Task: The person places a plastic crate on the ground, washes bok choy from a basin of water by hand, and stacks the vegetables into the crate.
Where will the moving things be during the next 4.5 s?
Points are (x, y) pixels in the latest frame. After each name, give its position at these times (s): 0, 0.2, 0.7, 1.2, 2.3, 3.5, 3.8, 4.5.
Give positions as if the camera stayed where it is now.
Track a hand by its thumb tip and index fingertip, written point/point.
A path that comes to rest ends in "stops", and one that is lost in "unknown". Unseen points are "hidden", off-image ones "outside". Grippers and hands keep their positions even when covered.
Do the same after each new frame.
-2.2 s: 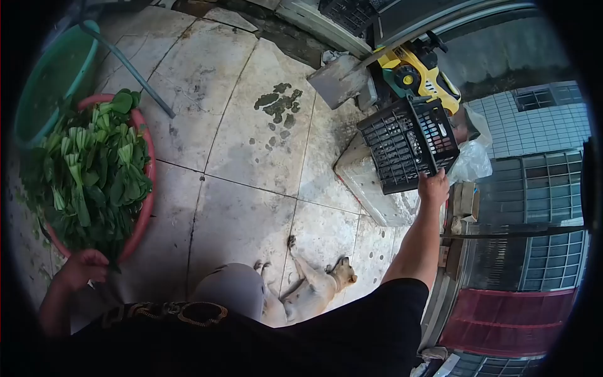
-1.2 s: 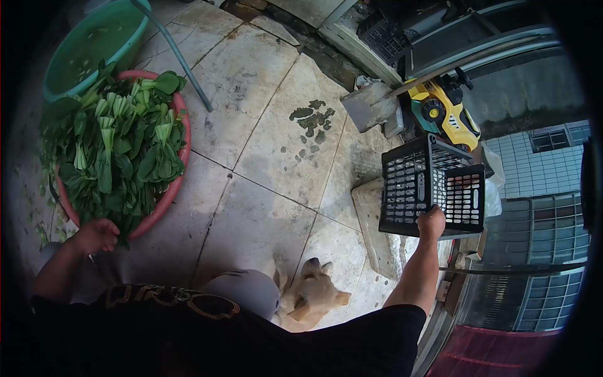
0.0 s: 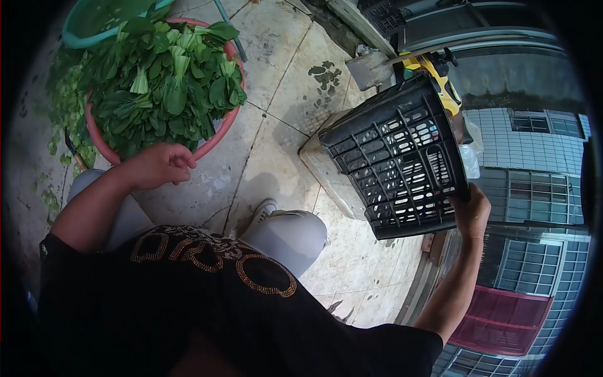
black plastic crate: (398, 158) (391, 201) (381, 158) (358, 140) (332, 133) (301, 153) (311, 136) (292, 108)
left hand: (185, 177)/(191, 168) (190, 188)/(194, 178) (160, 194)/(163, 183) (169, 199)/(172, 185) (173, 198)/(176, 181) (165, 210)/(168, 195) (165, 207)/(166, 194) (119, 154)/(119, 138)
right hand: (454, 198)/(461, 192) (446, 252)/(454, 245) (387, 204)/(392, 202) (327, 171)/(334, 171) (252, 136)/(269, 135) (300, 189)/(309, 194) (302, 155)/(308, 160) (167, 143)/(173, 136)

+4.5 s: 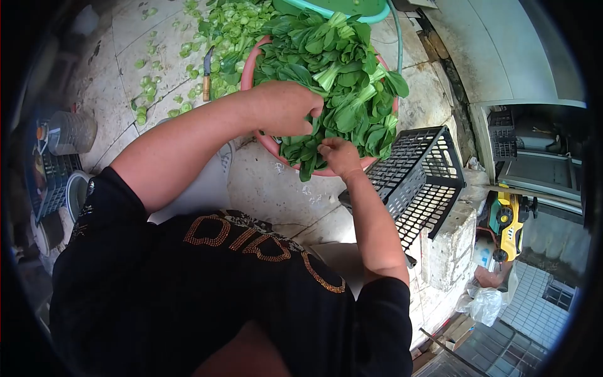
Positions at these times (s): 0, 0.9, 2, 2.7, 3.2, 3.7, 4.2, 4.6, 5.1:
bunch of bok choy: hidden hidden (322, 94) (326, 90) (312, 92) (315, 116) (340, 143) (332, 107) (331, 98)
left hand: (298, 129)/(305, 115) (262, 120)/(271, 111) (332, 81)/(323, 84) (340, 79)/(338, 83) (328, 80)/(326, 80) (322, 123)/(324, 113) (335, 157)/(350, 136) (336, 109)/(344, 97) (335, 106)/(341, 95)
right hand: (320, 148)/(324, 144) (307, 146)/(320, 144) (344, 152)/(359, 147) (331, 150)/(336, 149) (332, 158)/(336, 151) (339, 163)/(343, 155) (359, 138)/(360, 136) (338, 141)/(339, 147) (330, 142)/(331, 146)

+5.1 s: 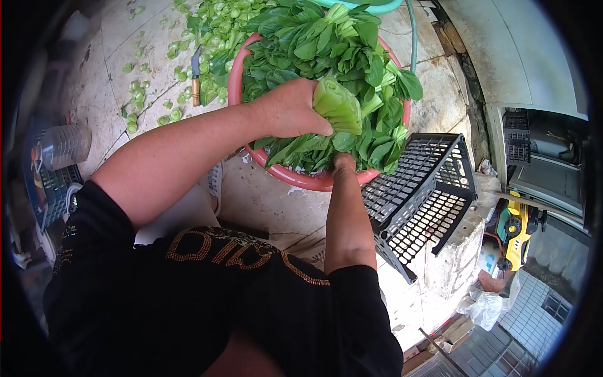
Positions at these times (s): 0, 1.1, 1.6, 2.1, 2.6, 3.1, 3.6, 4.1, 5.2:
bunch of bok choy: (323, 121) (323, 125) (324, 117) (326, 130) (325, 135) (328, 184) (321, 177) (383, 196) (373, 220)
left hand: (327, 134)/(336, 115) (339, 126)/(345, 101) (348, 122)/(353, 94) (345, 134)/(354, 101) (336, 149)/(353, 114) (335, 200)/(360, 162) (345, 179)/(357, 134) (358, 230)/(389, 158) (311, 131)/(314, 111)
right hand: (332, 150)/(333, 153) (352, 158)/(356, 154) (330, 168)/(334, 167) (341, 170)/(347, 158) (348, 179)/(354, 168) (362, 179)/(387, 155) (303, 201)/(380, 138) (360, 189)/(424, 152) (365, 223)/(378, 199)

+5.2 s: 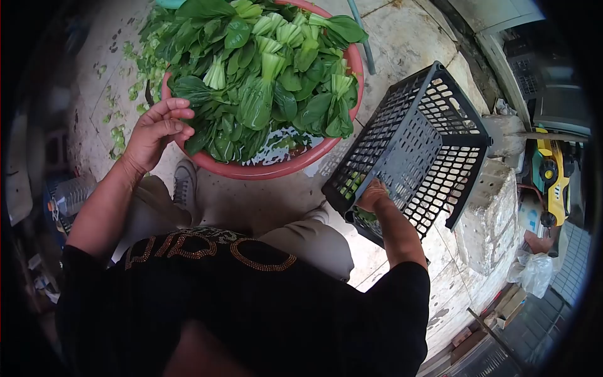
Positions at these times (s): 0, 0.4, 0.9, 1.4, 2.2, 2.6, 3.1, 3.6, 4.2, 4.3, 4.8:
bunch of bok choy: (361, 198) (343, 185) stops
bunch of bok choy: hidden hidden hidden hidden (174, 114) (164, 109) (181, 132) (185, 145) (129, 91) stops
left hand: (178, 124)/(186, 103) (187, 140)/(206, 119) (151, 158)/(166, 139) (175, 162)/(189, 141) (173, 113)/(181, 106) (162, 109)/(173, 107) (181, 137)/(189, 124) (182, 174)/(195, 136) (131, 93)/(140, 64) (132, 93)/(139, 63) (133, 98)/(140, 68)
right hand: (350, 204)/(363, 172) (397, 164)/(402, 158) (273, 156)/(286, 143) (271, 147)/(277, 139) (266, 130)/(279, 130) (267, 131)/(276, 132) (258, 153)/(272, 151) (189, 166)/(200, 148) (262, 142)/(268, 143) (265, 135)/(268, 139) (258, 140)/(257, 137)

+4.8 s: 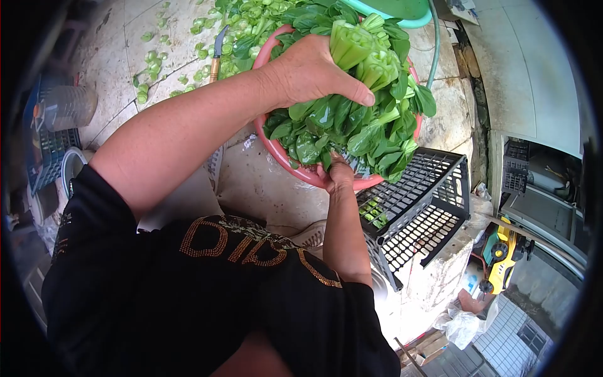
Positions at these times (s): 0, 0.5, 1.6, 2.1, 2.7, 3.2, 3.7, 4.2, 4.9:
bunch of bok choy: (347, 83) (336, 82) (347, 80) (343, 96) (360, 180) (382, 181) (382, 169) (422, 190) (415, 234)
left hand: (368, 103)/(369, 70) (361, 109)/(368, 76) (357, 103)/(362, 72) (344, 115)/(350, 86) (353, 200)/(375, 170) (380, 178)/(395, 144) (388, 155)/(388, 126) (397, 199)/(412, 158) (370, 141)/(373, 119)
right hand: (330, 154)/(328, 149) (307, 155)/(313, 149) (324, 162)/(334, 156) (334, 175)/(340, 165) (374, 176)/(391, 152) (398, 162)/(414, 139) (400, 158)/(393, 124) (375, 172)/(418, 146) (408, 236)/(431, 219)

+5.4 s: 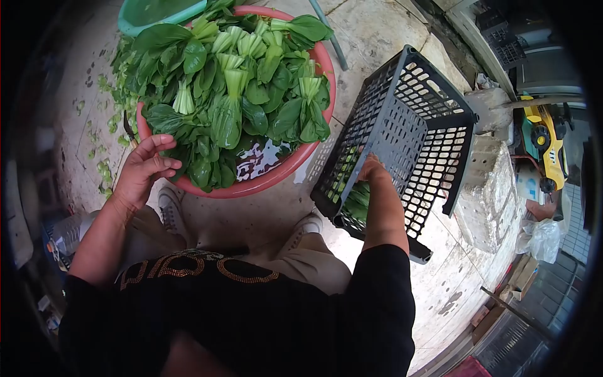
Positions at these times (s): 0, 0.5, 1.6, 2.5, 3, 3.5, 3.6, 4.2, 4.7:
bunch of bok choy: (356, 174) (330, 181) stops
bunch of bok choy: hidden hidden hidden hidden (231, 158) (147, 141) (129, 134) (124, 145) (131, 162)
left hand: (168, 159)/(171, 137) (172, 166)/(179, 143) (105, 173)/(117, 150) (118, 175)/(129, 152) (134, 168)/(142, 155) (135, 134)/(151, 121) (114, 123)/(132, 112) (115, 138)/(132, 128) (109, 159)/(133, 137)
right hand: (356, 182)/(363, 149) (357, 180)/(363, 158) (218, 170)/(235, 154) (236, 166)/(243, 148) (239, 171)/(232, 155) (167, 143)/(171, 127) (211, 154)/(217, 148) (236, 170)/(238, 159) (148, 171)/(142, 146)

